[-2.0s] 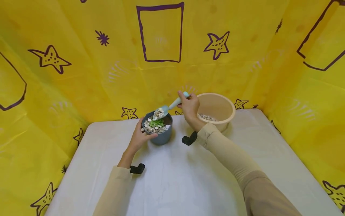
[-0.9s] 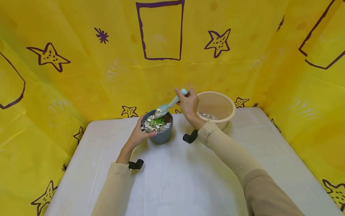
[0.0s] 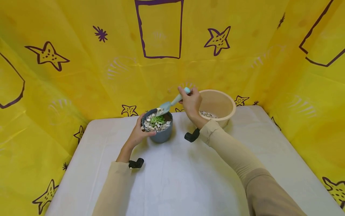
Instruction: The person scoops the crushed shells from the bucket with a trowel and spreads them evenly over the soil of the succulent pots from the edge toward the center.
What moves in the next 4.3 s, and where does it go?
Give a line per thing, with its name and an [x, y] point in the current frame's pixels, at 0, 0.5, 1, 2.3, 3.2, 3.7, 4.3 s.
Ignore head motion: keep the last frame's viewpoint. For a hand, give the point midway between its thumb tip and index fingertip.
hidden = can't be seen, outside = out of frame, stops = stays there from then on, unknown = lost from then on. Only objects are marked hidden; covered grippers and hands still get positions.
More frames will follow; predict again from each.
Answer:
light blue trowel: [171, 104] [169, 103] [170, 102] [181, 100] [191, 94] [201, 86] [212, 84]
left hand: [147, 122] [147, 123] [147, 123] [147, 123] [153, 108] [166, 101] [180, 104]
right hand: [180, 90] [175, 89] [176, 88] [190, 81] [205, 73] [216, 65] [228, 61]

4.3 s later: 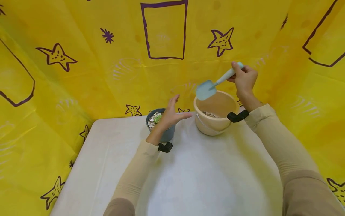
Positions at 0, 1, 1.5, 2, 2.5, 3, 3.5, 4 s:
light blue trowel: [216, 84] [222, 91] [218, 97] [219, 101] [216, 103] [214, 105] [211, 105] [218, 108]
left hand: [183, 103] [198, 109] stops
right hand: [231, 62] [230, 70] [221, 82] [217, 89] [213, 95] [209, 100] [208, 101] [215, 102]

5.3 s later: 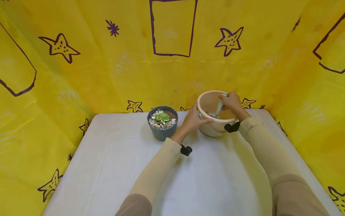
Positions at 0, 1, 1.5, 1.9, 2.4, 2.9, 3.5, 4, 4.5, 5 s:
light blue trowel: [219, 109] [218, 108] [219, 106] [220, 105] [229, 102] [231, 101] [233, 100] [231, 98] [226, 97] [217, 98]
left hand: [204, 109] [203, 109] [204, 109] [203, 109] [204, 108] [200, 109] [195, 107] [184, 105] [173, 107] [161, 109]
right hand: [219, 98] [226, 92] [231, 90] [236, 90] [247, 88] [252, 88] [254, 87] [253, 85] [249, 82] [239, 83]

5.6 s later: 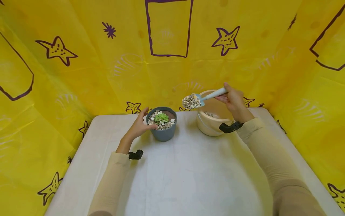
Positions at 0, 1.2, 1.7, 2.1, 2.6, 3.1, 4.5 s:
light blue trowel: [203, 99] [195, 99] [192, 100] [191, 101] [190, 103] [186, 103] [182, 107]
left hand: [150, 116] [154, 120] [155, 122] [154, 120] [157, 120] [156, 119] [159, 121]
right hand: [224, 84] [213, 84] [211, 86] [209, 86] [208, 88] [203, 89] [195, 92]

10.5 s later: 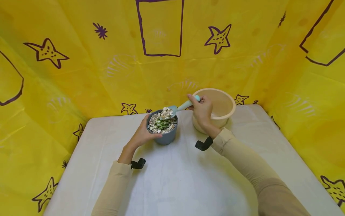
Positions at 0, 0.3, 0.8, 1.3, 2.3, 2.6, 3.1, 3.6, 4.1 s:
right hand: [190, 97] [192, 96] [195, 93] [194, 91] [194, 90] [192, 93] [192, 91] [191, 94] [195, 92]

